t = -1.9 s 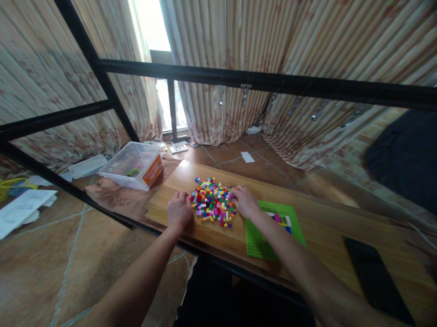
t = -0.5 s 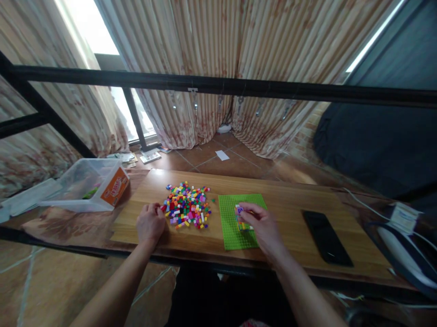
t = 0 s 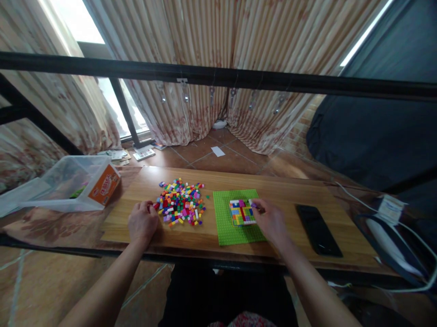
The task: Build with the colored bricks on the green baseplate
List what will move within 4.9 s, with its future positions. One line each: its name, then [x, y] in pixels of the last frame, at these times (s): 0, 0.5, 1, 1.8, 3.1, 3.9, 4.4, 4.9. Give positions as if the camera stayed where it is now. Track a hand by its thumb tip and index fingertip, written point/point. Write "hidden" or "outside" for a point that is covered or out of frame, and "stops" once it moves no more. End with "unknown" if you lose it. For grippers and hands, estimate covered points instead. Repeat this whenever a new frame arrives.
light purple brick: [254, 205] [243, 205] [246, 205] [246, 204] [241, 203] stops
right hand: [255, 207]/[250, 203] [249, 208]/[242, 206] [249, 207]/[248, 204] [247, 206]/[246, 204] [243, 199]/[242, 201] [258, 200]/[251, 199] [209, 203]/[205, 200] [195, 198]/[191, 196]

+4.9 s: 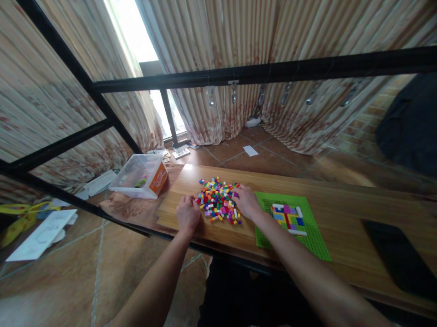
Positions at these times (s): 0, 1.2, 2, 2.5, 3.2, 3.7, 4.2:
dark blue brick: hidden hidden hidden hidden [314, 213] [297, 207] [296, 207]
right hand: [234, 196]/[230, 194] [239, 197]/[234, 196] [237, 196]/[233, 194] [233, 194]/[231, 195] [310, 216]/[307, 208] [297, 211]/[292, 206] [294, 213]/[290, 208]

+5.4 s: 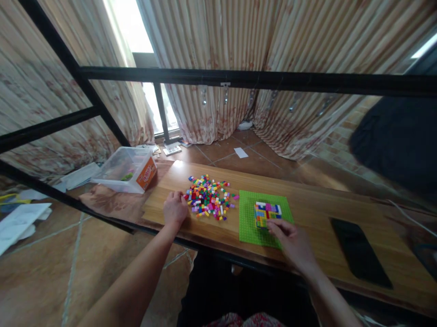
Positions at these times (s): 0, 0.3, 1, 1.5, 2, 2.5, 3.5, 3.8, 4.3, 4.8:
red brick: hidden hidden [213, 204] [224, 206] [226, 204] [225, 207] hidden hidden hidden hidden
left hand: [181, 197]/[183, 196] [181, 197]/[183, 196] [182, 197]/[184, 197] [182, 197]/[183, 196] [181, 197]/[183, 196] [182, 197]/[184, 197] [194, 200]/[192, 195] [195, 192]/[197, 191] [197, 196]/[199, 194] [200, 196]/[200, 195]
right hand: [268, 223]/[265, 222] [233, 227]/[229, 228] [211, 208]/[209, 205] [226, 203]/[223, 201] [227, 205]/[224, 202] [227, 208]/[224, 205] [222, 211]/[217, 210] stops

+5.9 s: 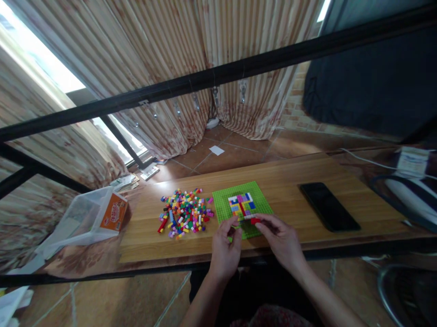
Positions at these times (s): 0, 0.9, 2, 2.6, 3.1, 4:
red brick: [255, 221] [270, 224] [244, 211] stops
left hand: [239, 229]/[240, 218] [242, 238]/[251, 227] [240, 238]/[246, 224] [241, 223]/[240, 213] [241, 217]/[241, 216] [239, 215]/[241, 214]
right hand: [257, 224]/[254, 217] [273, 228]/[270, 223] [247, 211]/[245, 210] [248, 216]/[248, 211] [250, 213]/[248, 212] [249, 218]/[247, 215]

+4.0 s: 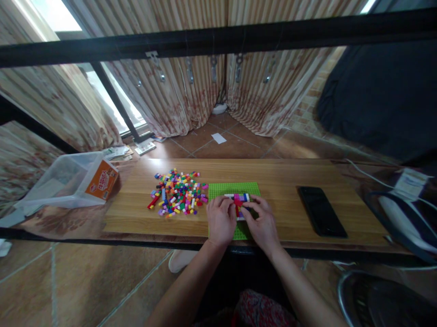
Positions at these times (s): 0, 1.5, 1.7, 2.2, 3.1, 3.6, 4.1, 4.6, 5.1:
left hand: [234, 205]/[236, 204] [229, 215]/[231, 206] [219, 218]/[222, 210] [193, 200]/[192, 197] [234, 203]/[239, 202] [234, 203]/[237, 202] [233, 202]/[236, 203] [229, 204]/[237, 203] [235, 206]/[237, 203]
right hand: [243, 209]/[242, 206] [239, 212]/[242, 211] [241, 212]/[244, 209] [236, 214]/[239, 206] [239, 216]/[239, 211] [240, 217]/[240, 213] [241, 216]/[241, 213] [244, 211]/[245, 209] [248, 206]/[244, 199]

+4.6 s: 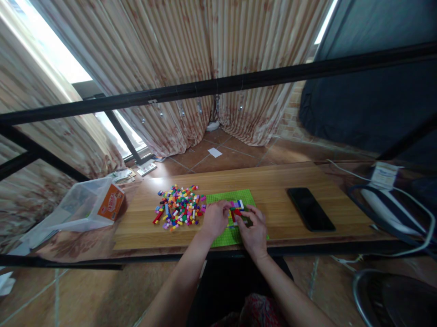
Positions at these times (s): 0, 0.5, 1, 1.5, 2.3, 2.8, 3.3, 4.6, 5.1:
left hand: [226, 211]/[233, 209] [231, 212]/[233, 209] [235, 213]/[235, 208] [238, 210]/[237, 208] [237, 207]/[237, 208] [235, 208]/[236, 208] [238, 213]/[238, 211] [151, 223]/[155, 218] [151, 223]/[154, 217]
right hand: [239, 216]/[240, 214] [242, 211]/[239, 205] [242, 212]/[238, 204] [244, 211]/[241, 203] [249, 208]/[244, 205] [240, 205]/[240, 206] [239, 204]/[240, 207] [202, 223]/[198, 221] [203, 213]/[199, 212]

